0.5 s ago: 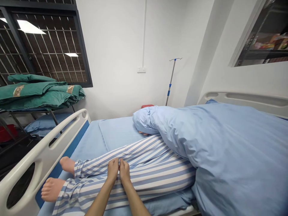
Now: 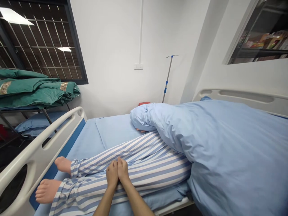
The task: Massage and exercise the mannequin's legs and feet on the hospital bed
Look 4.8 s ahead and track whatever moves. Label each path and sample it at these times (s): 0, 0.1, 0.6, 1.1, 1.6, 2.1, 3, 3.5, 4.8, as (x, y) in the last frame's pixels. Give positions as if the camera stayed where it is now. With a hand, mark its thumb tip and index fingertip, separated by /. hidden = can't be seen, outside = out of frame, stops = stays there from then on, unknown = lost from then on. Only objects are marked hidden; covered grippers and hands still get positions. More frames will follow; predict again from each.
left hand: (117, 161)/(119, 166) (117, 161)/(119, 167) (119, 162)/(120, 169) (123, 157)/(123, 164) (125, 159)/(126, 165) (126, 161)/(127, 166) (131, 160)/(133, 164) (131, 161)/(133, 165) (140, 158)/(142, 164)
right hand: (119, 157)/(117, 166) (119, 157)/(117, 166) (124, 159)/(122, 167) (126, 157)/(124, 165) (126, 157)/(124, 164) (130, 158)/(128, 166) (134, 156)/(132, 164) (133, 154)/(132, 163) (145, 153)/(144, 161)

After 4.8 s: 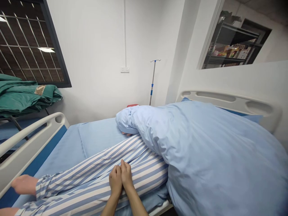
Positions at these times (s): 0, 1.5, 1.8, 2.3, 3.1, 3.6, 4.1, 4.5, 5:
left hand: (119, 165)/(121, 172) (124, 160)/(126, 167) (125, 160)/(128, 167) (125, 162)/(129, 168) (132, 149)/(133, 156) (133, 158)/(135, 162) (132, 158)/(135, 162) (134, 157)/(136, 162) (135, 150)/(137, 156)
right hand: (123, 160)/(123, 168) (127, 157)/(125, 165) (128, 157)/(128, 165) (127, 156)/(127, 165) (135, 153)/(132, 160) (135, 153)/(135, 161) (133, 150)/(134, 159) (137, 153)/(136, 161) (140, 151)/(139, 159)

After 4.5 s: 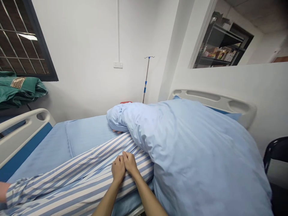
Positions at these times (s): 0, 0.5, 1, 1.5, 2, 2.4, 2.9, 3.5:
left hand: (121, 156)/(124, 161) (122, 148)/(125, 155) unknown
right hand: (124, 151)/(123, 160) (128, 149)/(127, 158) (126, 150)/(126, 157) (127, 147)/(128, 155) (130, 150)/(131, 158) (134, 148)/(133, 155) (134, 148)/(135, 155) (136, 145)/(138, 152)

